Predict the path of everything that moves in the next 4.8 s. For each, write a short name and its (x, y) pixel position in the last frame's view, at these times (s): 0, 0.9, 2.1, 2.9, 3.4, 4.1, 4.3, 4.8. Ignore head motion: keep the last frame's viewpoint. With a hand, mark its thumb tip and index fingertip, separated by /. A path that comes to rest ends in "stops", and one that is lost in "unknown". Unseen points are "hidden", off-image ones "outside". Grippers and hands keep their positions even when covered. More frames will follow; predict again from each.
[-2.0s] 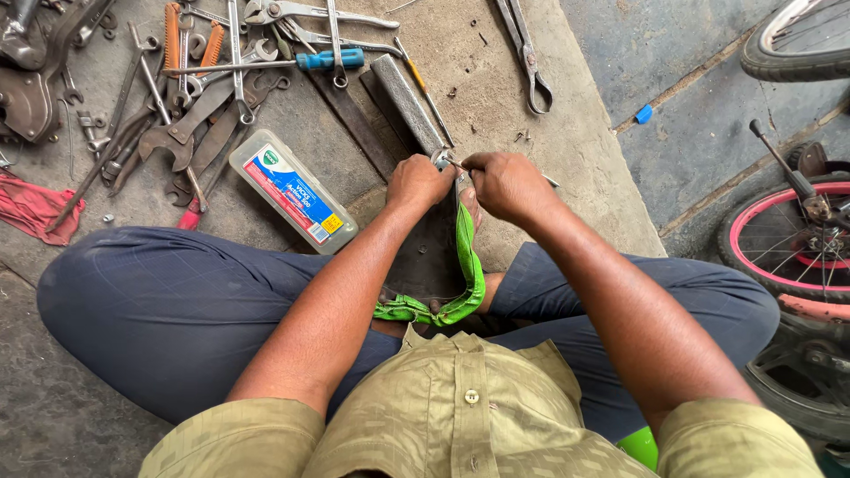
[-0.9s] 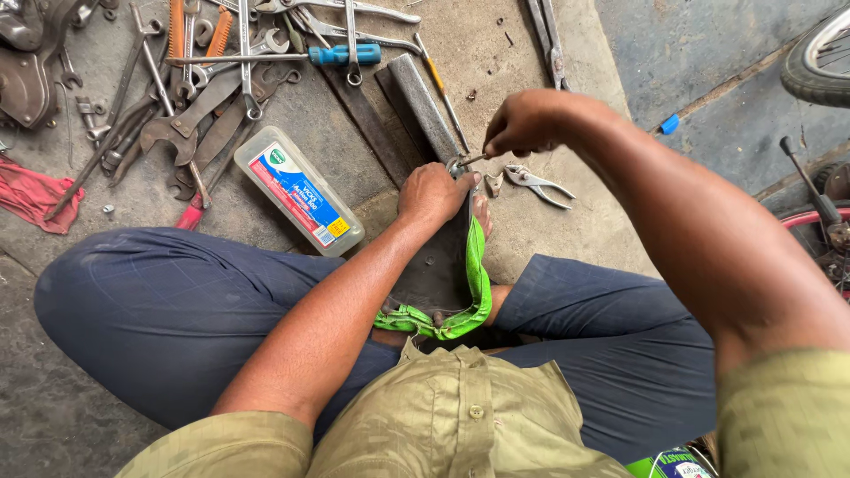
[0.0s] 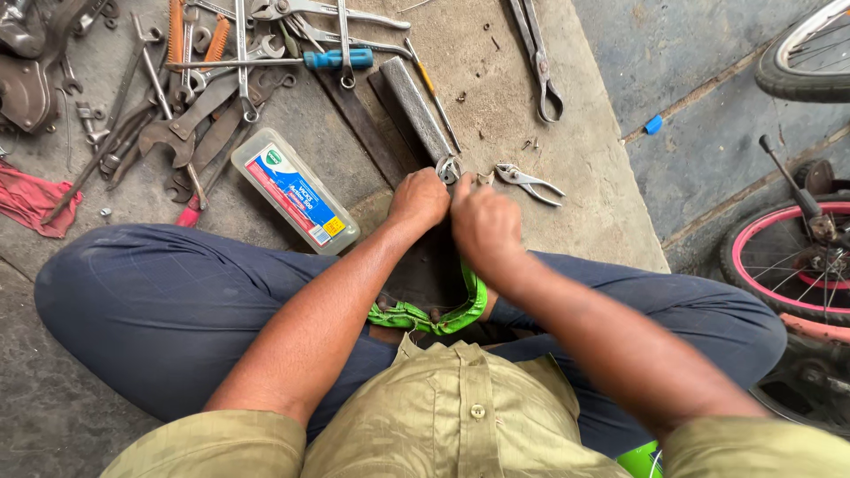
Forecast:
bicycle saddle with green cover: (432, 270) (431, 269) (409, 270) (403, 231) (401, 247) stops
steel hammer: hidden hidden hidden hidden (499, 182) (447, 172) (459, 164) (464, 157)
purple-handled screwdriver: hidden (464, 162) (493, 199) hidden hidden hidden hidden hidden
left hand: (439, 185)/(435, 188) (443, 183)/(432, 189) outside outside (416, 175)/(386, 144) (400, 186)/(395, 178) stops
right hand: (470, 202)/(472, 181) (472, 164)/(490, 180) (437, 212)/(457, 179) (439, 165)/(461, 117) (480, 203)/(493, 194) (443, 194)/(462, 187) (457, 187)/(471, 179) (459, 185)/(473, 182)

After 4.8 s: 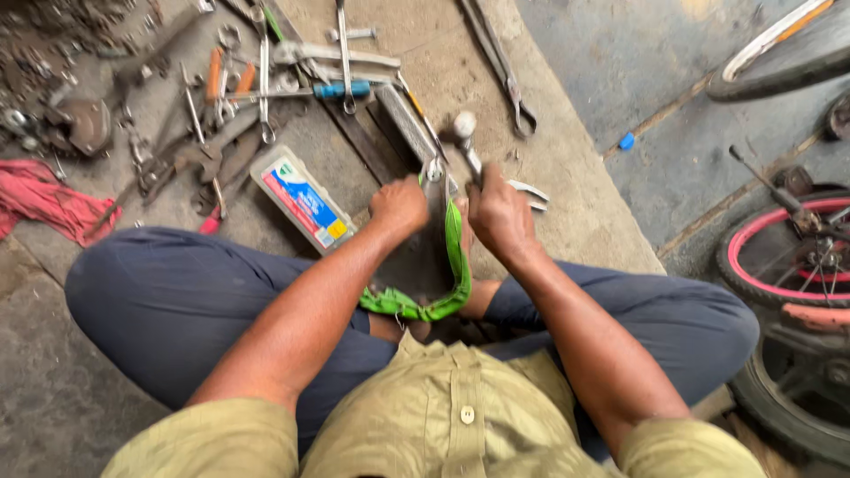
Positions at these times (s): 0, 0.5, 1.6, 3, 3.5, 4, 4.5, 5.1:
bicycle saddle with green cover: (422, 258) (423, 256) (422, 257) (443, 269) (432, 263) (430, 263) (440, 262) (450, 276)
steel hammer: (474, 162) (476, 160) (481, 166) hidden hidden (489, 249) stops
left hand: (416, 198)/(411, 189) (415, 198)/(410, 191) (416, 199)/(413, 192) (442, 225)/(444, 186) (443, 212)/(444, 183) (433, 206)/(437, 175) (447, 214)/(445, 184) (469, 236)/(462, 200)
right hand: (471, 188)/(484, 184) (472, 191)/(484, 186) (470, 193)/(483, 188) (466, 213)/(473, 164) (477, 211)/(485, 170) (481, 221)/(494, 174) (485, 216)/(501, 173) (495, 211)/(507, 170)

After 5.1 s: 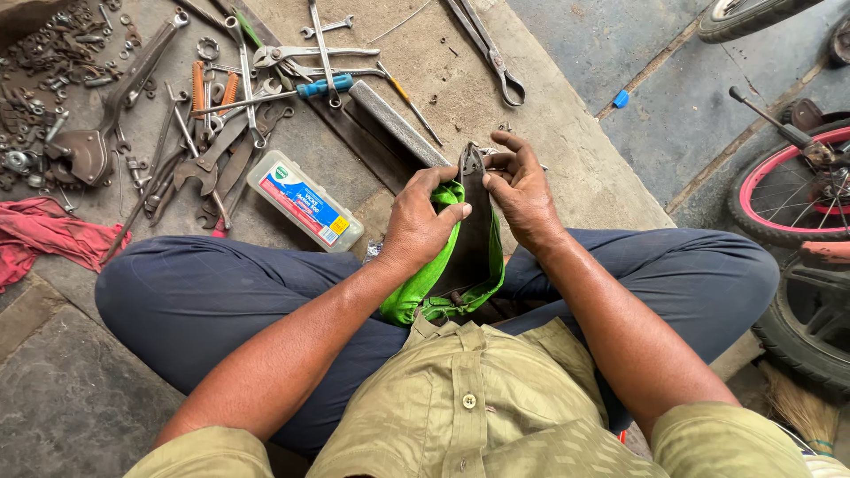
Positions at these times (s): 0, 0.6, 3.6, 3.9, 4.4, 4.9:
bicycle saddle with green cover: (454, 252) (436, 250) (456, 272) (455, 304) (475, 281) (474, 286)
left hand: (465, 209)/(452, 174) (438, 183)/(430, 164) (464, 222)/(446, 217) (477, 282)/(486, 219) (500, 221)/(496, 170) (501, 232)/(504, 166)
right hand: (487, 180)/(494, 137) (531, 135)/(526, 123) unknown

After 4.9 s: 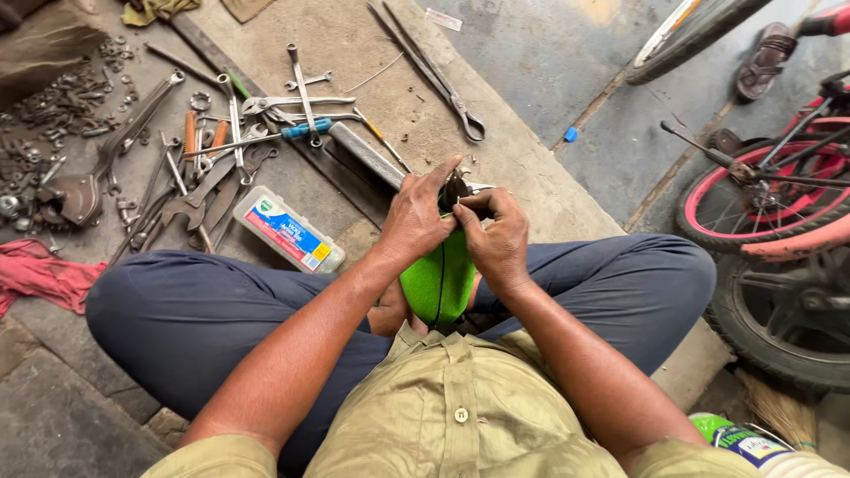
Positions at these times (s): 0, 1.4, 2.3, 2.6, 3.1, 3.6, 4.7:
bicycle saddle with green cover: (440, 266) (422, 221) (389, 268) (393, 270) (399, 271) stops
purple-handled screwdriver: hidden hidden hidden hidden (493, 218) (418, 190) (413, 188)
left hand: (460, 216)/(456, 156) (409, 182)/(392, 168) (392, 203)/(391, 190) (398, 207)/(394, 197) (403, 200)/(394, 198) (406, 193)/(395, 201) (406, 190)/(395, 203)
right hand: (460, 208)/(468, 204) (447, 235)/(449, 222) (388, 234)/(415, 224) (469, 194)/(472, 192) (506, 226)/(510, 223) (430, 202)/(425, 191) (427, 197)/(428, 197)

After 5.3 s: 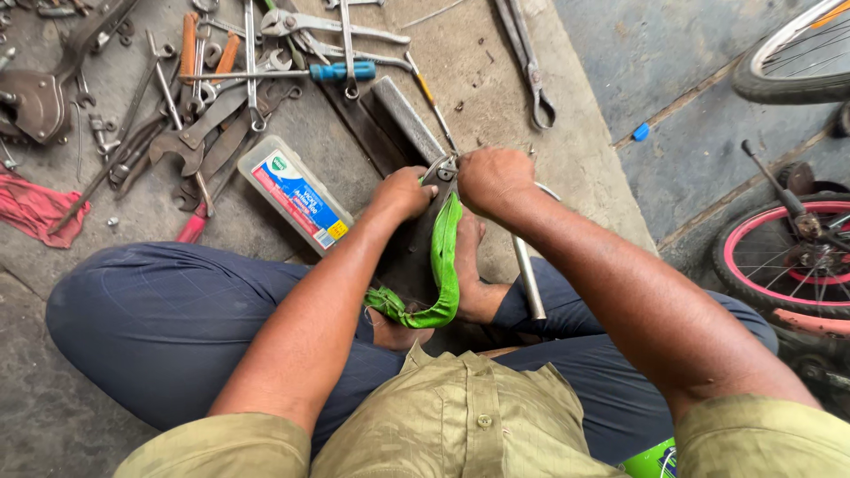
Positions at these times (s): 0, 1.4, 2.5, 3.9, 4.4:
bicycle saddle with green cover: (418, 259) (414, 256) (408, 252) stops
steel hammer: (523, 263) (523, 263) (509, 241) (494, 170) (494, 172)
right hand: (473, 176)/(476, 176) (455, 179)/(462, 177) (492, 217)/(496, 229) (481, 189)/(494, 177) (480, 184)/(493, 171)

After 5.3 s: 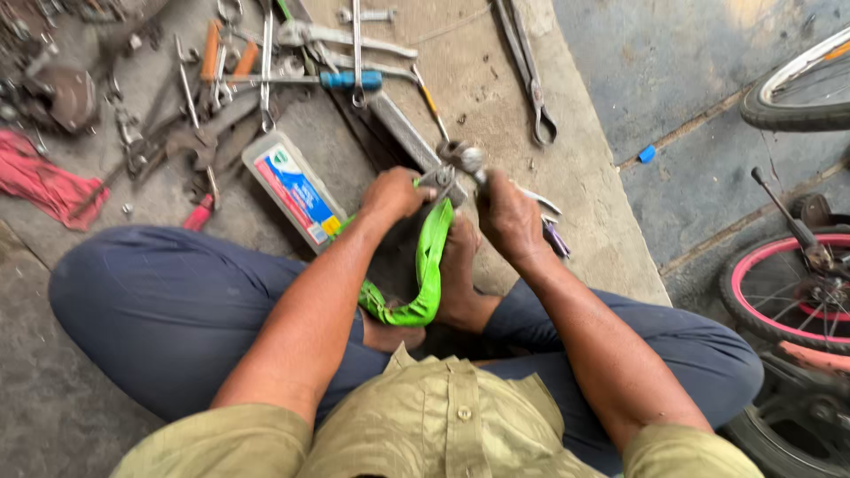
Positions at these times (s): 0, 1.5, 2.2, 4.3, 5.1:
bicycle saddle with green cover: (408, 256) (439, 280) (419, 273) (431, 315) (418, 300)
steel hammer: (481, 178) (496, 191) stops
left hand: (437, 192)/(426, 184) (460, 264)/(451, 216) (457, 252)/(451, 188) (430, 240)/(447, 237) (421, 202)/(448, 203)
right hand: (487, 194)/(493, 186) (482, 223)/(481, 211) (470, 219)/(482, 202) unknown

